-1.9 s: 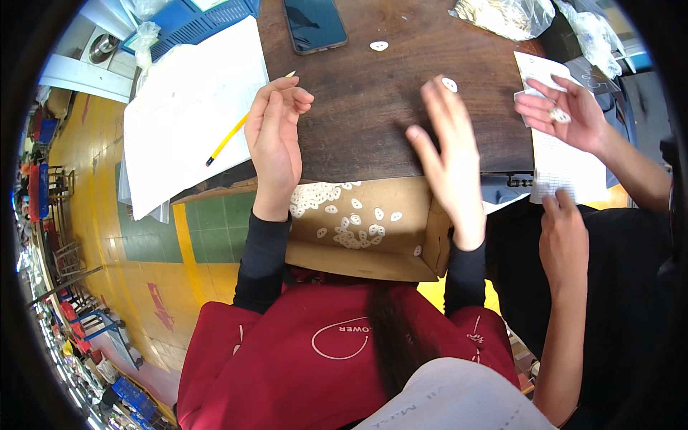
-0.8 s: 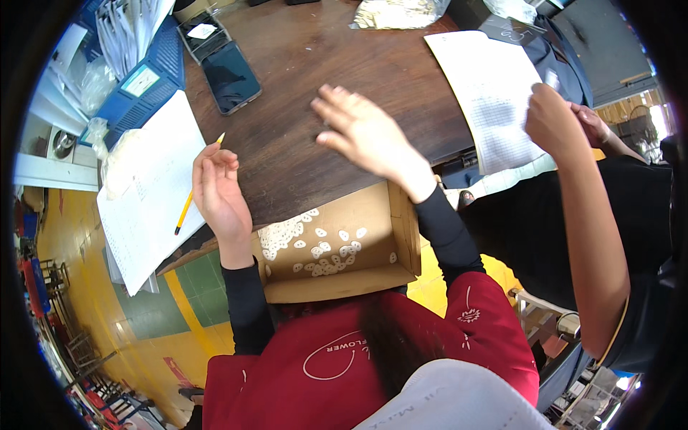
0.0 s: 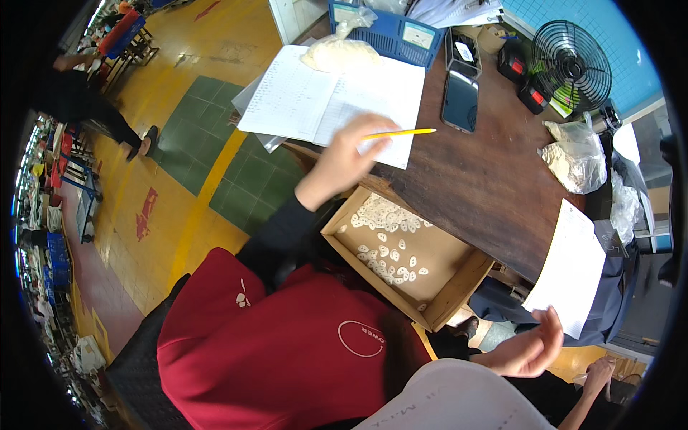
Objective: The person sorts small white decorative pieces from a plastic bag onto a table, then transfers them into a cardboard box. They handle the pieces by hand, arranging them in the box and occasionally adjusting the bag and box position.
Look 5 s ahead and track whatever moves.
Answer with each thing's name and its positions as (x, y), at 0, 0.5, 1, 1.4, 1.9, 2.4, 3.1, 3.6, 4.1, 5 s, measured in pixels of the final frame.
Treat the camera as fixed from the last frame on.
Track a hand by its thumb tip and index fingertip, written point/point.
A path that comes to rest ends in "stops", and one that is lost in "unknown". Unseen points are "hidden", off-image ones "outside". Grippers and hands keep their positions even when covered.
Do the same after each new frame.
small knotted bag of white pieces: (340, 53) (351, 36) (391, 269) (390, 254) (392, 252) (407, 247) (407, 250) (412, 257) (435, 289) (416, 84)
left hand: (384, 137)/(392, 127) (340, 13)/(337, 1) (397, 223)/(415, 219) (396, 247)/(409, 240) (391, 255)/(398, 252) (396, 252)/(399, 249) (399, 271)/(400, 265) (401, 275)/(403, 270) (386, 242)/(390, 238) (237, 101)/(229, 93)
right hand: (534, 352)/(560, 333) (476, 313)/(491, 297) (422, 263)/(430, 233) (402, 264)/(411, 253) (398, 263)/(401, 249) (402, 258)/(408, 249) (400, 278)/(407, 262) (406, 276)/(411, 265) (460, 319)/(468, 307) (424, 85)/(427, 66)

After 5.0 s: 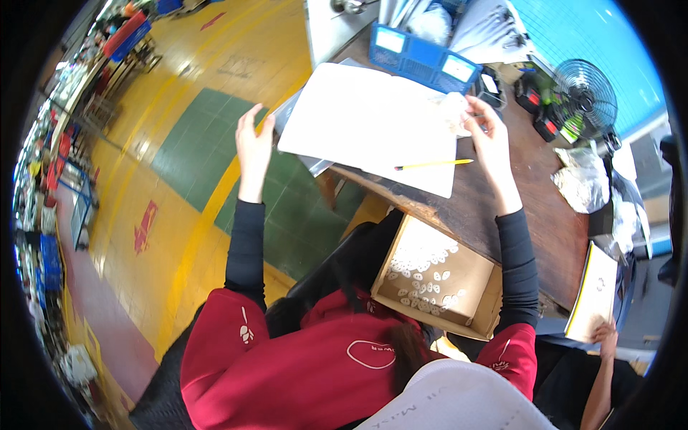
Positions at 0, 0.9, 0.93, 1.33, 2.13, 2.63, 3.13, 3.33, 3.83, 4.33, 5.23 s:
small knotted bag of white pieces: (454, 115) (438, 112) stops
large clear plastic bag with blue writing: (432, 24) (432, 24) (434, 21) (425, 5) outside outside outside outside (488, 25) stops
left hand: (269, 116)/(259, 107) (421, 34)/(418, 22) (420, 30)/(417, 20) outside (439, 1)/outside (392, 20)/(393, 16) (391, 6)/outside (392, 10)/(389, 2) (456, 194)/(465, 186) (467, 222)/(469, 221) (466, 223)/(467, 221)
right hand: (463, 116)/(465, 98) (493, 204)/(498, 193) (493, 204)/(498, 193) (494, 201)/(496, 192) (490, 205)/(495, 195) (484, 201)/(488, 194) (474, 185)/(476, 181) (474, 185)/(476, 182) (484, 207)/(490, 199) (559, 276)/(556, 274) (629, 245)/(630, 248)

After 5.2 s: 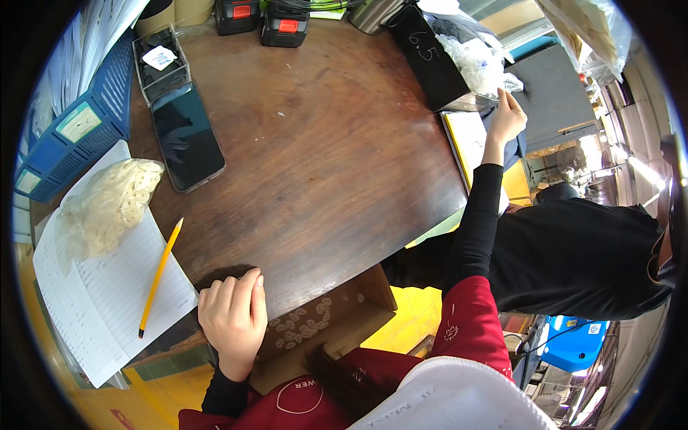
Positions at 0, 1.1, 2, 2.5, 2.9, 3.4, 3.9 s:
large clear plastic bag with blue writing: (43, 107) hidden hidden outside hidden outside (225, 401)
right hand: (499, 88)/(502, 89) (418, 231)/(422, 212) (343, 327)/(335, 318) (350, 335)/(337, 311) (333, 364)/(321, 357) (236, 394)/(230, 387) (239, 401)/(232, 389)

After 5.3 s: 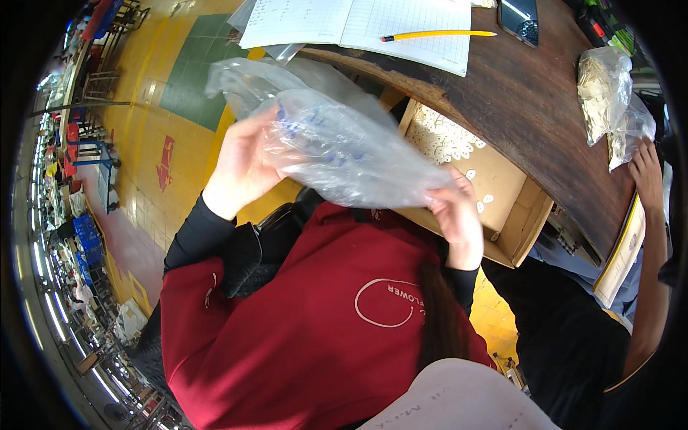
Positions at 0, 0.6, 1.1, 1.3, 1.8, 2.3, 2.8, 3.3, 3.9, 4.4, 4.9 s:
large clear plastic bag with blue writing: (333, 145) (385, 145) (432, 195) (479, 184) (604, 152) (579, 103) (569, 113) (557, 112) (581, 120) (573, 98) (567, 124)
handful of white oval pieces: hidden hidden hidden hidden hidden hidden (418, 143) (441, 172) (546, 176) (551, 89) (555, 104)
left hand: (275, 120)/(307, 109) (354, 166)/(361, 155) (401, 182)/(410, 133) (456, 150)/(464, 124) (571, 141)/(598, 133) (520, 62)/(541, 59) (511, 90)/(521, 74) (504, 91)/(514, 70) (526, 109)/(546, 69) (520, 101)/(544, 57) (462, 163)/(475, 146)
right hand: (437, 193)/(432, 173) (433, 202)/(462, 178) (492, 221)/(478, 190) (514, 220)/(561, 188) (560, 163)/(597, 155) (544, 179)/(548, 157) (408, 140)/(422, 123) (427, 178)/(434, 169) (571, 144)/(555, 151) (545, 61)/(546, 64) (536, 207)/(524, 171)

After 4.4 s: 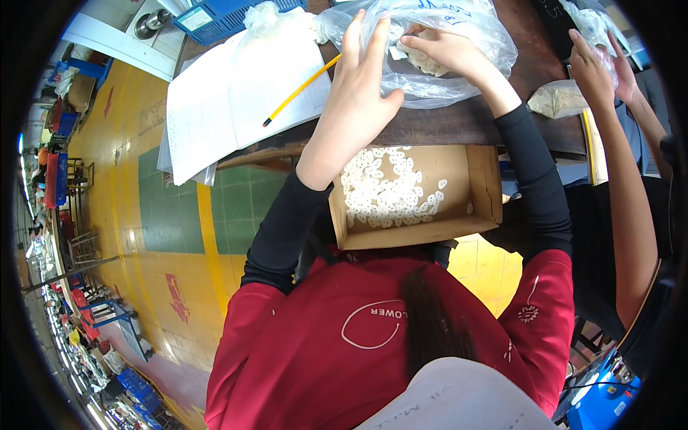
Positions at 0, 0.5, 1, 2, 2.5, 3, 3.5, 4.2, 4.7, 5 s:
large clear plastic bag with blue writing: (430, 54) (428, 83) stops
shallow cardboard box: (415, 196) (415, 196) (415, 196) (425, 190) (423, 191) (416, 190) (407, 190) (392, 188) stops
double handful of white oval pieces: (387, 191) (387, 191) (387, 191) (387, 191) (387, 191) (387, 191) (387, 201) (386, 175) stops
left hand: (395, 93)/(387, 41) (379, 180)/(382, 159) (358, 201)/(357, 185) (337, 221)/(349, 199) (325, 209)/(332, 190) (317, 216)/(326, 199) (320, 211)/(328, 194) (307, 211)/(315, 194) stops
right hand: (401, 38)/(409, 37) (462, 171)/(436, 148) (364, 180)/(351, 161) (345, 174)/(338, 158) (344, 174)/(337, 158) (360, 193)/(347, 180) (355, 206)/(347, 193) (368, 223)/(361, 219) (366, 217)/(357, 209) (368, 226)/(356, 217)

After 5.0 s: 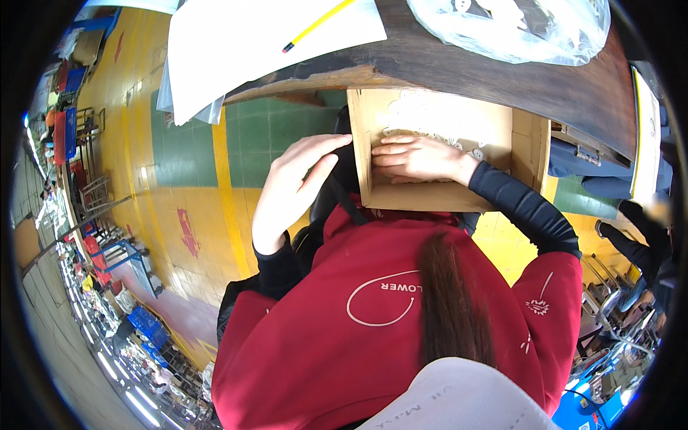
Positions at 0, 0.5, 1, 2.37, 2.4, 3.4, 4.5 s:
shallow cardboard box: (447, 150) (451, 154) (450, 155) (459, 159) stops
double handful of white oval pieces: (430, 129) (429, 148) (428, 161) (446, 150) (447, 150) (516, 144) outside
left hand: (335, 160)/(344, 140) (352, 163)/(370, 146) (365, 160)/(381, 144) (448, 175)/(454, 145) (449, 173)/(453, 142) (513, 137)/(514, 127) outside
right hand: (396, 176)/(385, 164) (425, 121)/(420, 102) (397, 159)/(382, 144) (453, 133)/(438, 138) (454, 132)/(439, 137) (541, 133)/(522, 120) outside

